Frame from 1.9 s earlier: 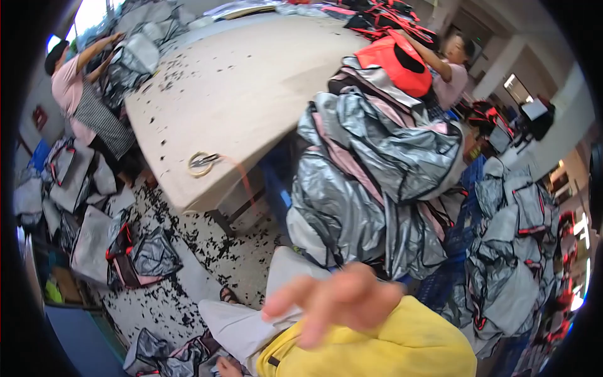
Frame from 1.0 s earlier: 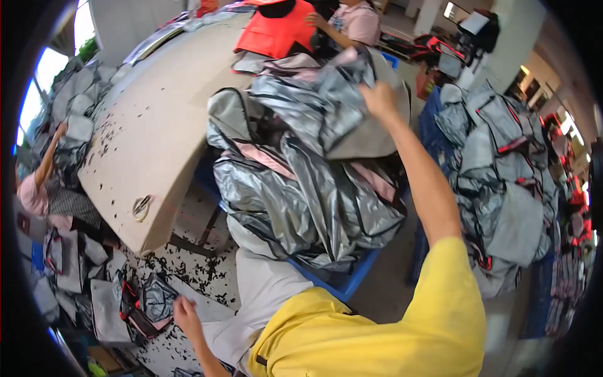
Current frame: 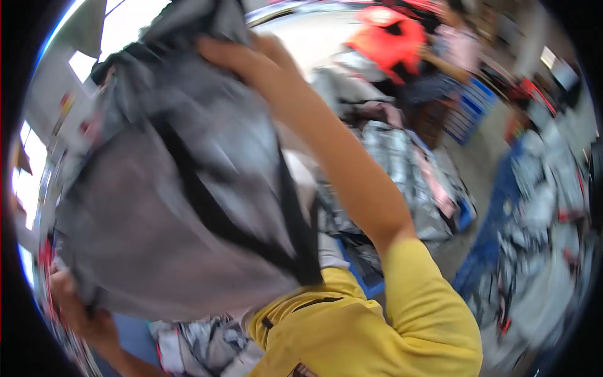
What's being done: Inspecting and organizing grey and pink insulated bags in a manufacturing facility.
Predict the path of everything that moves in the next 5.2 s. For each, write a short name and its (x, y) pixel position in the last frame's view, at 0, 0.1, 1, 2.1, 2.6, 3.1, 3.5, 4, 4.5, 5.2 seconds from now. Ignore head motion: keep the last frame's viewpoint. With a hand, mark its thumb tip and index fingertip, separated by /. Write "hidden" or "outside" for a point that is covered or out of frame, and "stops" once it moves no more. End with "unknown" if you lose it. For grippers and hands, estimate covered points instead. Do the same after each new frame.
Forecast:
grey and pink insulated bag: (184, 184) (192, 259) (206, 277) (226, 296) (218, 294) (210, 308) (203, 274) (198, 267) (205, 277) (206, 289)
thread snips with orange string: (224, 144) (224, 144) (224, 144) (224, 144) (224, 144) (224, 144) (224, 144) (225, 142) (209, 177) (181, 254)
right hand: (218, 61)/(210, 68) (211, 217)/(212, 214) (235, 242)/(240, 236) (265, 252)/(270, 252) (235, 237)/(236, 233) (210, 260)/(211, 258) (219, 197)/(219, 193) (231, 141)/(231, 137) (216, 232)/(216, 229) (193, 267)/(187, 260)

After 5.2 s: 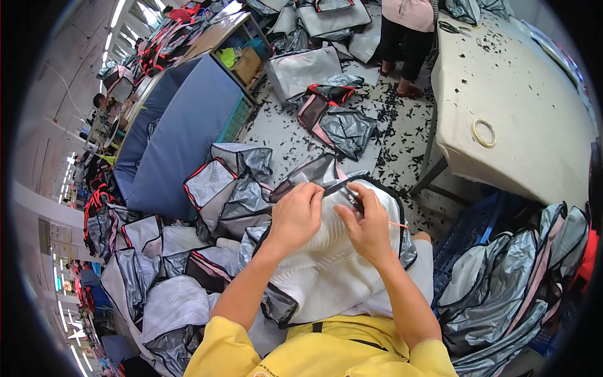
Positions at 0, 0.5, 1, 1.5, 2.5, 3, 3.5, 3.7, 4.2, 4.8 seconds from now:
grey and pink insulated bag: (330, 256) (326, 253) (325, 253) (325, 249) (327, 247) (333, 245) (336, 243) (338, 242) (331, 248) (328, 250)
thread snips with orange string: (354, 199) (334, 224) (351, 196) (355, 203) (357, 199) (398, 176) (486, 146) stops
left hand: (319, 195)/(319, 194) (319, 193)/(315, 191) (336, 199)/(337, 204) (336, 197)/(340, 204) (335, 195)/(338, 205) (324, 195)/(327, 201) (304, 186)/(311, 196) (307, 186)/(313, 195) (287, 187)/(295, 196) (287, 195)/(293, 202)
right hand: (341, 208)/(345, 195) (334, 219)/(328, 204) (352, 208)/(360, 198) (359, 211)/(365, 201) (355, 207)/(359, 196) (394, 181)/(399, 171) (479, 169)/(481, 158) (427, 284)/(407, 281) outside (382, 205)/(378, 204)

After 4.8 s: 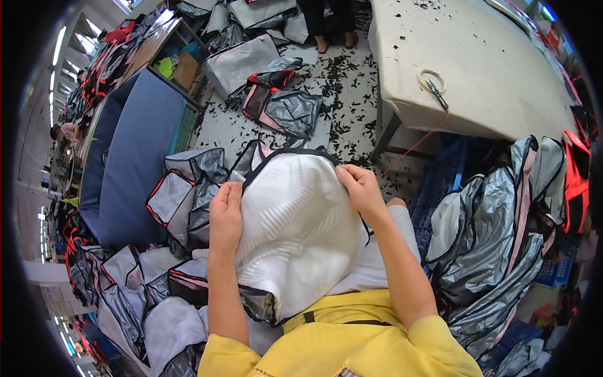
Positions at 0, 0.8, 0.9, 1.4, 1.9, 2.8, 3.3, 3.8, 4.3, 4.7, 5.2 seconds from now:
grey and pink insulated bag: (294, 231) (293, 227) (287, 227) (276, 222) (258, 208) (308, 231) (303, 231) (293, 227) (278, 229) (273, 230) (250, 245)
left hand: (238, 185)/(246, 190) (233, 176)/(242, 182) (223, 175)/(232, 181) (202, 237)/(205, 242) (190, 259)/(200, 248) (311, 190)/(294, 170) (340, 239)/(325, 209) (352, 307)/(346, 298) (247, 301)/(236, 295) (254, 296)/(247, 290) (247, 302)/(247, 296)
right hand: (339, 172)/(335, 173) (354, 194)/(355, 193) (355, 212)/(353, 214) (358, 215)/(357, 222) (355, 198)/(353, 207) (394, 224)/(387, 234) (401, 196)/(398, 201) (381, 165)/(398, 156) (391, 163)/(401, 159) (378, 175)/(376, 160) (251, 299)/(244, 294)

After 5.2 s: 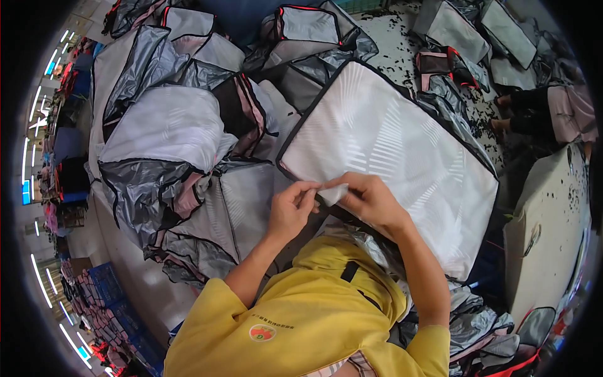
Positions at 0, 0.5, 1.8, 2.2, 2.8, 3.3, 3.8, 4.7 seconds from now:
grey and pink insulated bag: (396, 165) (403, 168) (413, 174) stops
left hand: (313, 192)/(319, 187) (326, 184)/(323, 184) (335, 193)/(328, 191) (344, 191)/(332, 186) (330, 188)/(330, 185) (333, 183)/(330, 182) (331, 180)/(329, 182) (329, 181)/(328, 183)
right hand: (336, 201)/(329, 187) (339, 177)/(336, 176) (346, 178)/(342, 175) (343, 182)/(345, 180) (348, 176)/(343, 172) (346, 177)/(345, 177) (344, 176)/(346, 175) (353, 191)/(350, 174)

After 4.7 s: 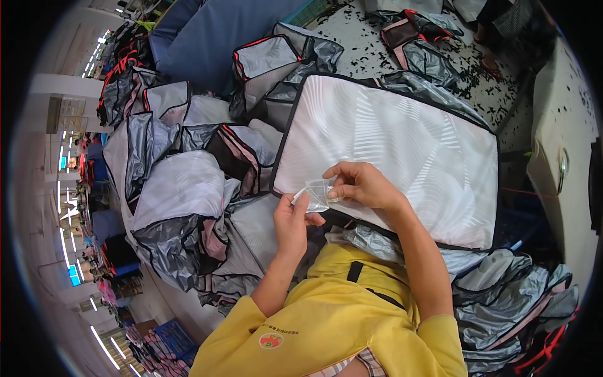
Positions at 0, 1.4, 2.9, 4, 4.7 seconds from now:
grey and pink insulated bag: (388, 160) (391, 165) (418, 100) (404, 161) (374, 166)
left hand: (304, 194)/(308, 195) (295, 209)/(296, 218) (474, 172)/(492, 111) (430, 217)/(420, 217) (415, 256)/(417, 246)
right hand: (331, 195)/(327, 180) (481, 163)/(487, 176) (463, 179)/(464, 172) (472, 251)/(468, 245) (433, 234)/(441, 227)

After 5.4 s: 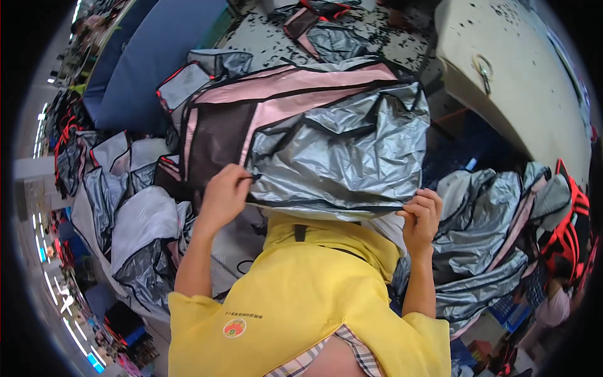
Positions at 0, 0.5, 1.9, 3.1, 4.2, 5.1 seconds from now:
grey and pink insulated bag: (306, 141) (304, 150) (327, 137) (295, 142) (296, 142) (307, 141)
left hand: (244, 181)/(245, 177) (235, 213)/(226, 192) (325, 208)/(336, 178) (346, 214)/(350, 188) (341, 199)/(348, 180) (332, 217)/(333, 192)
right hand: (401, 206)/(411, 208) (388, 240)/(398, 236) (405, 190)/(399, 175) (375, 122)/(373, 100) (373, 118)/(368, 106) (407, 81)/(422, 87)

